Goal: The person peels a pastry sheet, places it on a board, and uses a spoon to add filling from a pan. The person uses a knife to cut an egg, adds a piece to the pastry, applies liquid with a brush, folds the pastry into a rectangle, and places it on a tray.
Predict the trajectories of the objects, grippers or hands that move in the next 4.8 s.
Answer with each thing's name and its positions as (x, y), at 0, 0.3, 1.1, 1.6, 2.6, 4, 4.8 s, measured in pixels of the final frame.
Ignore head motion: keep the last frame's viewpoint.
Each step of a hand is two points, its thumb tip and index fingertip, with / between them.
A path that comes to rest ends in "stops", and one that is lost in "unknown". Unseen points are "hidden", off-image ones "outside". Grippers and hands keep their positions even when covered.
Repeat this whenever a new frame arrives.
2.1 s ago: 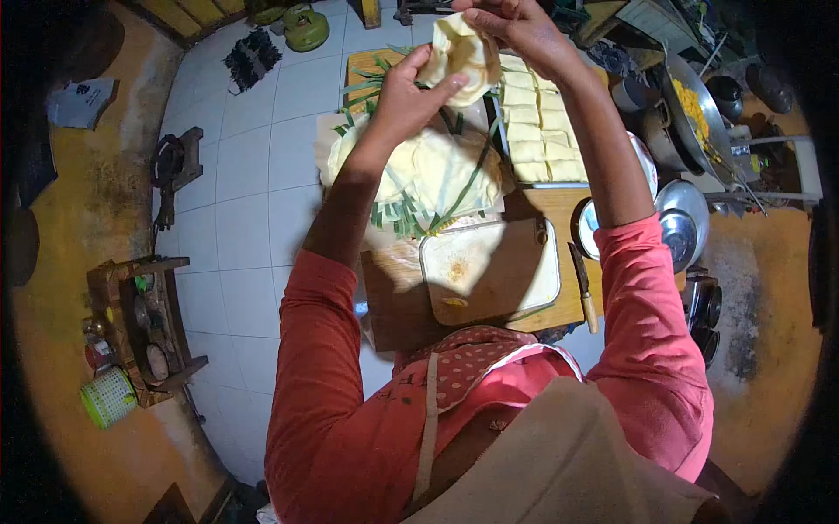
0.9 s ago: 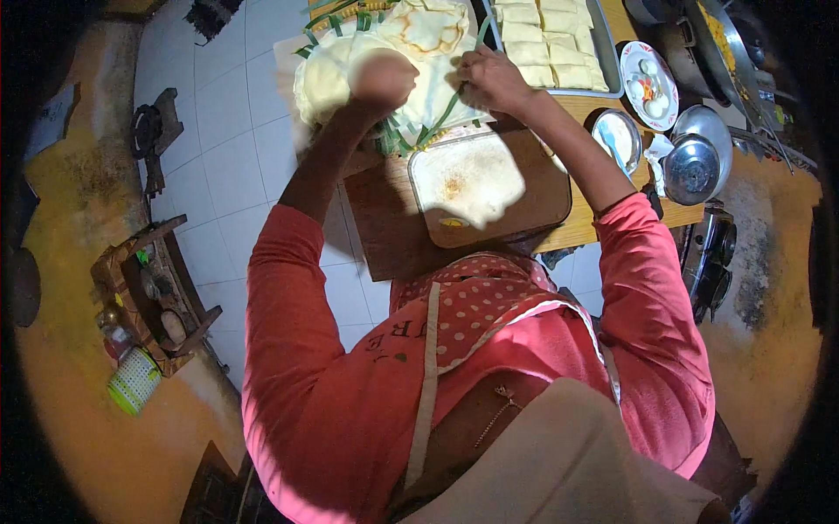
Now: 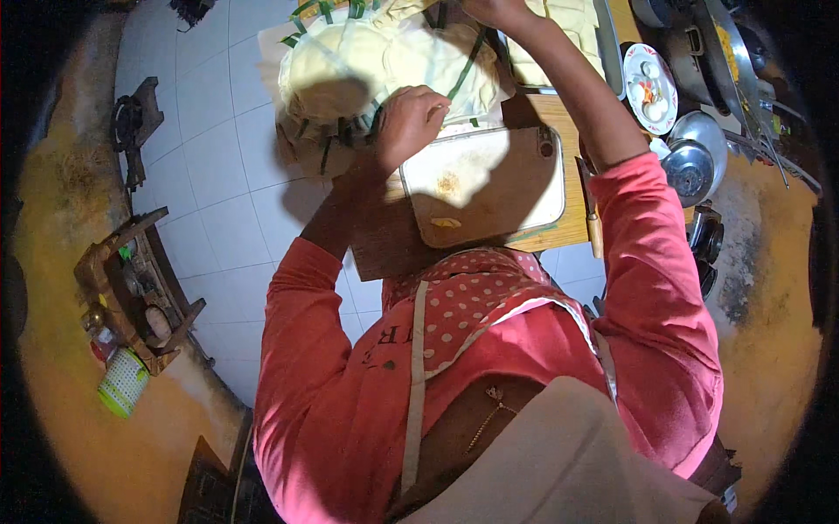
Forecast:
pale round pastry sheet: (439, 63) (439, 63) (439, 63) (445, 60) (415, 62) (633, 144) (639, 200)
left hand: (444, 110)/(445, 102) (468, 100)/(464, 91) (463, 113)/(456, 103) (464, 101)/(463, 97) (392, 64)/(390, 65) outside (566, 85)/(562, 65)
right hand: outside (484, 56)/(467, 42) outside (494, 42)/(487, 31) (414, 38)/(432, 40) (666, 114)/(658, 113) (655, 176)/(642, 168)

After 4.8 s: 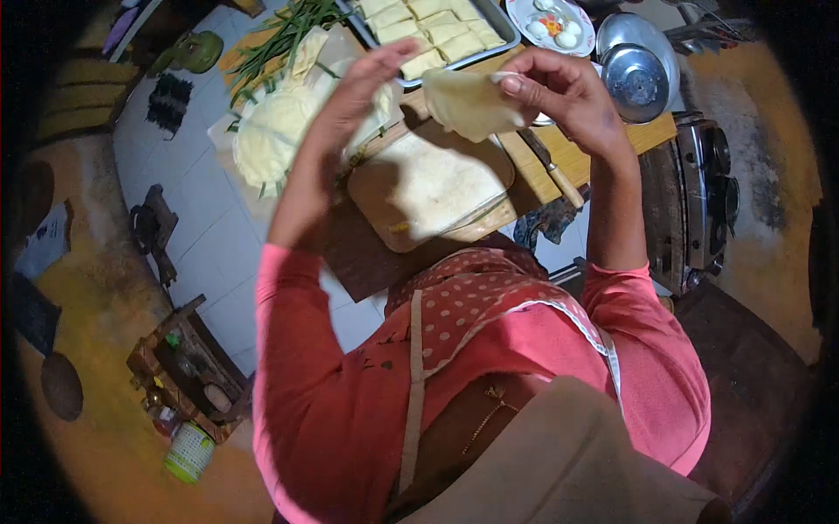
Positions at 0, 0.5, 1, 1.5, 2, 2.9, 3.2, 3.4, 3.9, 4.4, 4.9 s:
pale round pastry sheet: (472, 103) (499, 147) (517, 204) (487, 212) (462, 185) (426, 146) (433, 163) stops
left hand: (397, 60)/(414, 46) (470, 148)/(475, 121) (522, 221)/(524, 200) (467, 229)/(472, 207) (436, 178)/(429, 163) (405, 172)/(405, 167) (440, 215)/(441, 209) (435, 215)/(434, 206) (382, 199)/(378, 197) (389, 156)/(388, 148) (399, 155)/(395, 153)
right hand: (504, 77)/(499, 80) (517, 128)/(507, 125) (530, 215)/(512, 175) (510, 210)/(501, 205) (499, 166)/(485, 155) (469, 138)/(454, 132) (487, 179)/(472, 175) (474, 190)/(462, 182) (474, 204)/(464, 200) (479, 207)/(465, 202) (481, 208)/(466, 202)

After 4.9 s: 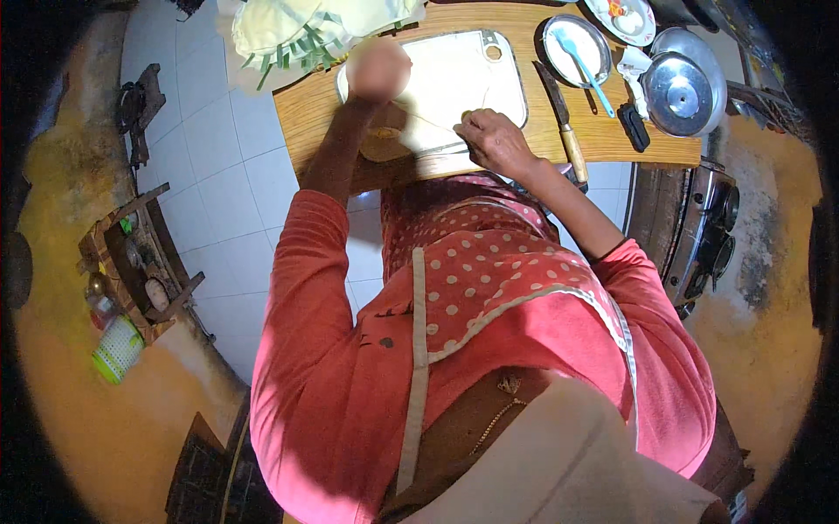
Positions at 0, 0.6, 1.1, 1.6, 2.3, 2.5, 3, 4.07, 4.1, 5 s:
pale round pastry sheet: (439, 84) (440, 82) (432, 85) (435, 84) (441, 83) (438, 82) (441, 35) (461, 85) stops
left hand: (408, 63)/(404, 61) (410, 66)/(412, 62) (411, 61)/(407, 58) (408, 48)/(412, 46) (432, 120)/(430, 114) (437, 105)/(435, 97) (404, 45)/(398, 37) (442, 125)/(439, 122) (441, 113)/(436, 110) (399, 68)/(399, 65)
right hand: (477, 143)/(463, 131) (472, 116)/(464, 106) (443, 49)/(437, 44) (440, 27)/(438, 26) (471, 128)/(467, 113) (448, 122)/(450, 108) (462, 23)/(459, 19) (506, 126)/(493, 119) (503, 125)/(490, 117) (459, 113)/(446, 103)

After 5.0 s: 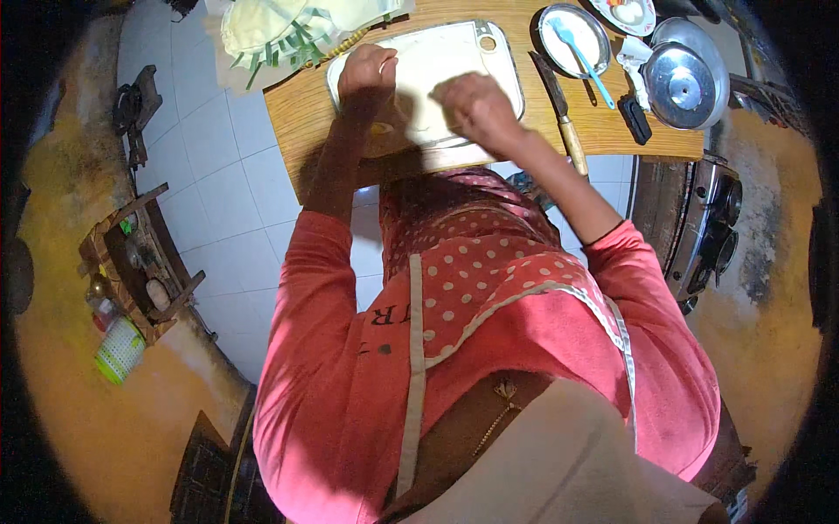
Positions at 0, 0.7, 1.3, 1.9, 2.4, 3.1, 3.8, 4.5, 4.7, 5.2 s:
left hand: (391, 61)/(391, 58) (385, 117)/(387, 80) (469, 149)/(484, 115) (463, 131)/(474, 127) (455, 134)/(454, 128) (449, 132)/(449, 126) (450, 131)/(450, 123) (449, 128)/(446, 121) (447, 130)/(444, 122) (453, 128)/(451, 119)
right hand: (454, 106)/(439, 95) (593, 87)/(589, 69) (669, 69)/(672, 53) unknown

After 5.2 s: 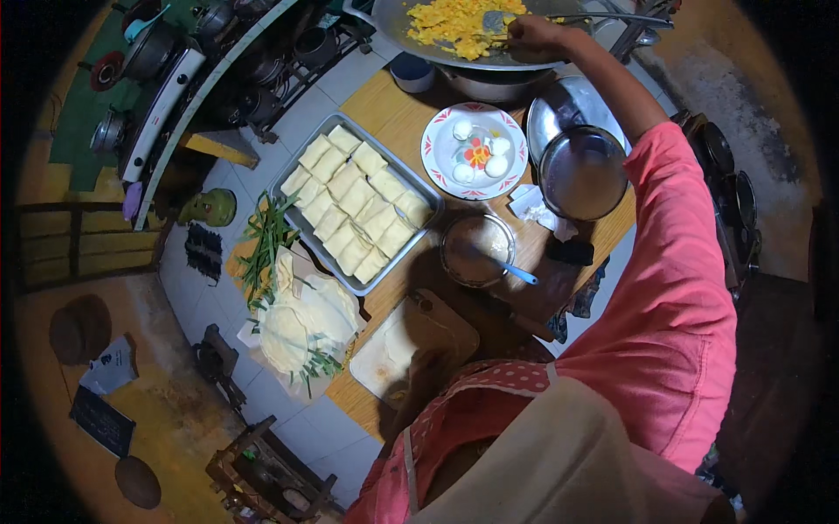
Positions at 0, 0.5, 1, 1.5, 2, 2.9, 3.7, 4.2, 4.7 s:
metal spoon: (501, 43) (481, 38) (496, 40) (514, 42) (439, 272) (443, 350) (445, 352) (453, 344) (445, 351)
dollop of yellow filling: hidden hidden hidden (505, 45) (417, 271) (426, 356) (429, 351) (427, 348) (426, 354)
left hand: (448, 359)/(444, 353) (446, 359)/(440, 353) (442, 358)/(443, 353) (443, 372)/(439, 362) (462, 377)/(462, 365) (410, 361)/(408, 342) (415, 358)/(411, 346) (415, 351)/(408, 337) (412, 348)/(406, 327)
right hand: (513, 48)/(512, 37) (489, 57)/(503, 53) (493, 50)/(493, 47) (530, 48)/(523, 44) (477, 282)/(470, 275) (481, 348)/(472, 344) (470, 355)/(459, 347) (480, 352)/(472, 344) (475, 357)/(462, 348)

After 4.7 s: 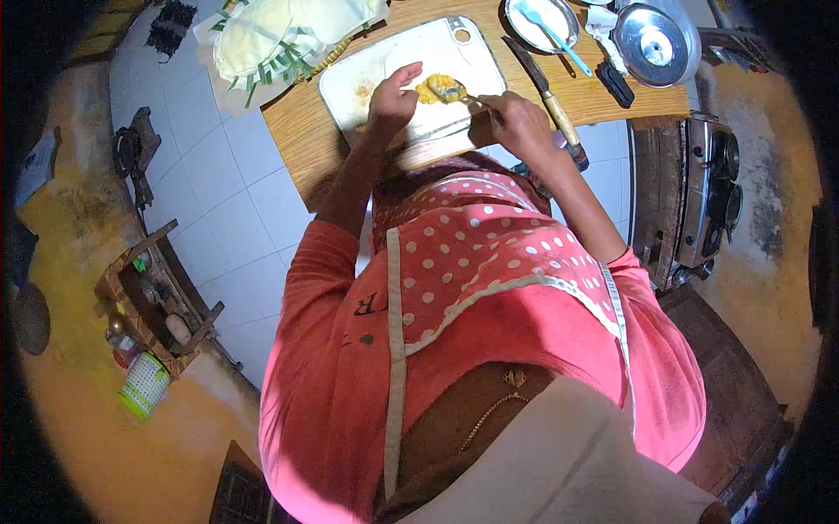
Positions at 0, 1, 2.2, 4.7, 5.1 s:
metal spoon: (460, 96) (451, 101) (472, 76) hidden hidden
left hand: (410, 89)/(416, 64) (398, 78)/(405, 63) (417, 96)/(433, 65) (420, 139)/(425, 126) (364, 135)/(359, 126)
right hand: (494, 117)/(482, 102) (484, 124)/(476, 112) (513, 105)/(503, 89) outside (414, 124)/(410, 115)

